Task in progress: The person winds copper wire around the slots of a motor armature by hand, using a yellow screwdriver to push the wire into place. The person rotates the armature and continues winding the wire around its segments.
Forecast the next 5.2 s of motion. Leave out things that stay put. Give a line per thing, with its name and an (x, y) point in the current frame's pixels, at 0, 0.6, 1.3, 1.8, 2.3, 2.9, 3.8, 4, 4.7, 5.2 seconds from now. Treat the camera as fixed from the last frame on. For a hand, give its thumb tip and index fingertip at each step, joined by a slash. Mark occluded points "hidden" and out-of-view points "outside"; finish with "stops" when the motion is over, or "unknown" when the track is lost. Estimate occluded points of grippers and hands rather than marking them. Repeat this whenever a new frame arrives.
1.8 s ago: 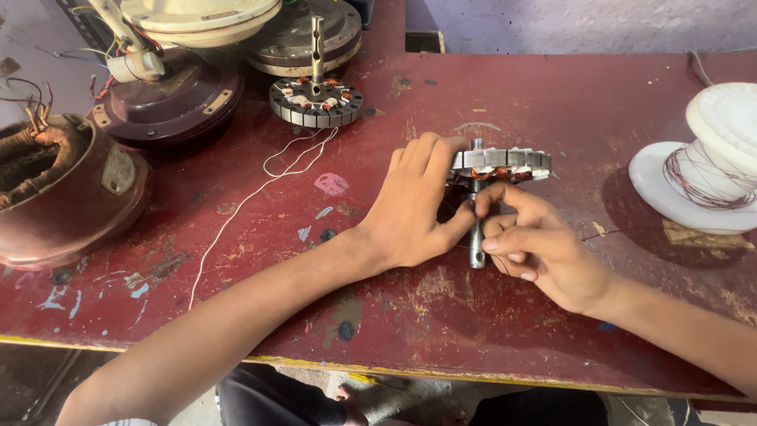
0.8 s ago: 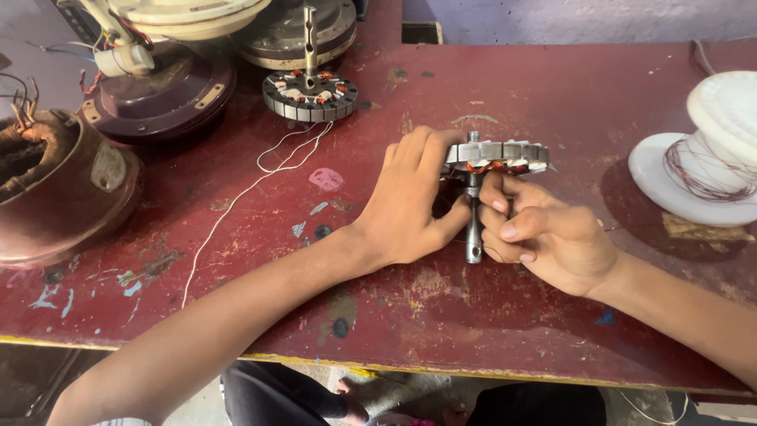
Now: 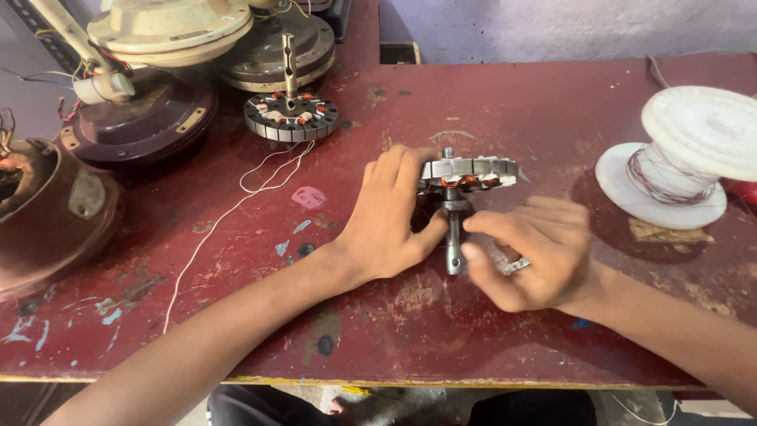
right hand: (476, 244)/(475, 229) (482, 196)/(485, 186) (481, 198)/(483, 186) (475, 198)/(476, 187) (474, 200)/(474, 188) (474, 203)/(474, 187) (462, 225)/(465, 222) (464, 225)/(468, 221) (458, 233)/(459, 232) (456, 229)/(457, 230)

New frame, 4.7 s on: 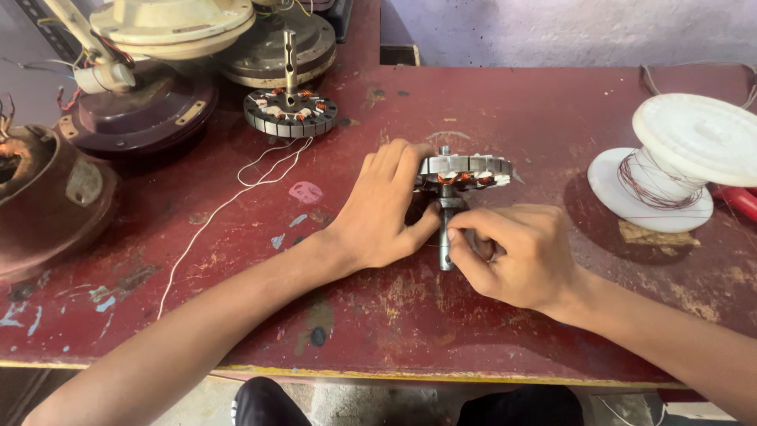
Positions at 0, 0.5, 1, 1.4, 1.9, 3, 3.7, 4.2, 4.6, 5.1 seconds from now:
left hand: (433, 213)/(434, 152) (428, 210)/(430, 152) (429, 214)/(429, 153) (434, 212)/(432, 155) (430, 215)/(430, 155) (428, 216)/(432, 157) (431, 215)/(434, 155) (431, 215)/(434, 154) (431, 215)/(433, 154) (418, 220)/(432, 158)
right hand: (453, 232)/(454, 231) (450, 228)/(452, 229) (459, 219)/(459, 212) (486, 192)/(480, 178) (469, 207)/(458, 182) (465, 210)/(450, 186) (451, 255)/(446, 245) (446, 258)/(444, 250) (442, 264)/(461, 267) (439, 267)/(474, 278)

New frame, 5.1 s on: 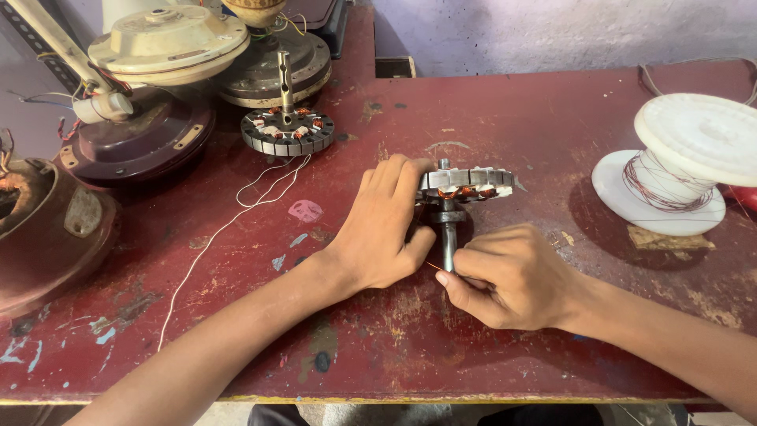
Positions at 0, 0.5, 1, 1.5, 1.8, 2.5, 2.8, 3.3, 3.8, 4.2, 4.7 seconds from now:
yellow screwdriver: hidden hidden hidden hidden hidden (685, 255) (685, 255) (685, 255) (671, 254) (625, 273) (558, 280)
right hand: (445, 279)/(482, 290) (441, 279)/(479, 288) (442, 286)/(482, 292) (444, 283)/(477, 286) (446, 276)/(473, 277) (446, 272)/(470, 273) (459, 263)/(472, 264) (610, 248)/(609, 247) (613, 284)/(613, 255) (539, 273)/(537, 270) (539, 284)/(547, 275)

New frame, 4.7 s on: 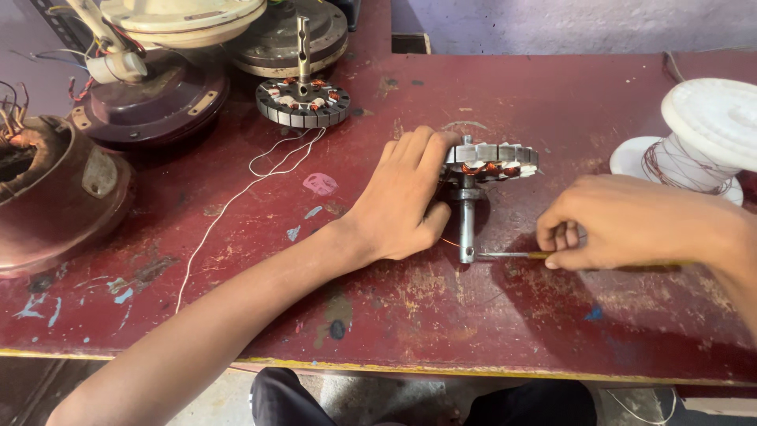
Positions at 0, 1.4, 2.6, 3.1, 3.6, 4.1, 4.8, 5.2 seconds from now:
yellow screwdriver: (580, 257) (661, 82) (465, 195) (369, 101) (435, 147) (448, 179) hidden (659, 139)
thin copper wire strand: (451, 243) (705, 151) hidden (584, 215) (584, 211) (619, 265) stops
left hand: (434, 207)/(454, 141) (438, 204)/(459, 140) (476, 201)/(466, 174) (310, 68)/(332, 90) (421, 115)/(428, 123) (427, 137)/(437, 141) (472, 198)/(457, 121) (474, 205)/(461, 131)
right hand: (544, 269)/(552, 261) (650, 102)/(613, 124) (517, 185)/(527, 181) (554, 217)/(534, 205) (565, 206)/(550, 197) (472, 268)/(481, 240) (555, 238)/(560, 219) (633, 121)/(627, 104)

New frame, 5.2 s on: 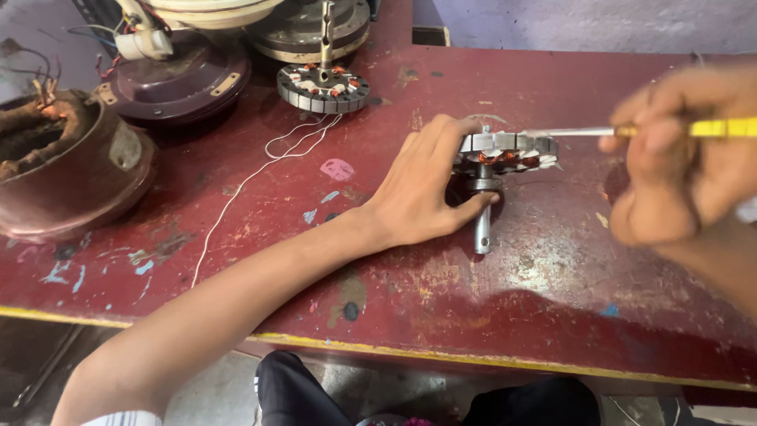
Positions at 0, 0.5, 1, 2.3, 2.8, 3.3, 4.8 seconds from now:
yellow screwdriver: (692, 128) (621, 197) (657, 157) (634, 187) (650, 171) (629, 186) (618, 206)
left hand: (487, 200)/(478, 124) (480, 201)/(470, 124) (474, 173)/(465, 133) (461, 186)/(462, 139) (460, 187)/(460, 141) (458, 188)/(456, 141) (454, 192)/(453, 140)
right hand: (657, 120)/(651, 102) (526, 179)/(532, 167) (552, 155)/(562, 146) (535, 146)/(559, 153) (542, 142)/(561, 163) (522, 143)/(556, 162) (515, 153)/(540, 180)

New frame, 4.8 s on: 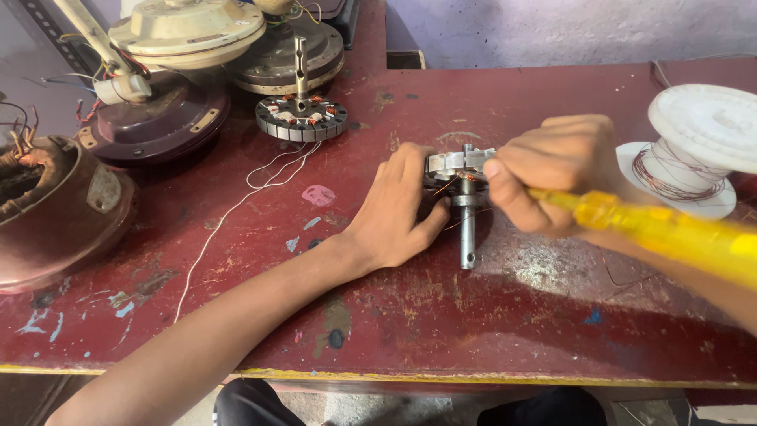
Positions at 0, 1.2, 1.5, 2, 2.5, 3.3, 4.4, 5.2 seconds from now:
yellow screwdriver: (597, 211) (598, 166) (610, 139) (626, 185) (569, 223) (567, 192) (487, 134) (520, 159)
left hand: (439, 208)/(434, 158) (440, 208)/(437, 158) (440, 209)/(434, 156) (439, 207)/(434, 156) (437, 209)/(429, 160) (437, 213)/(431, 162) (431, 220)/(436, 159) (428, 222)/(436, 162)
right hand: (493, 167)/(521, 191) (490, 160)/(513, 199) (486, 152)/(525, 192) (492, 168)/(528, 188) (480, 187)/(514, 196) (476, 171)/(507, 200) (490, 126)/(494, 136) (583, 122)/(567, 132)

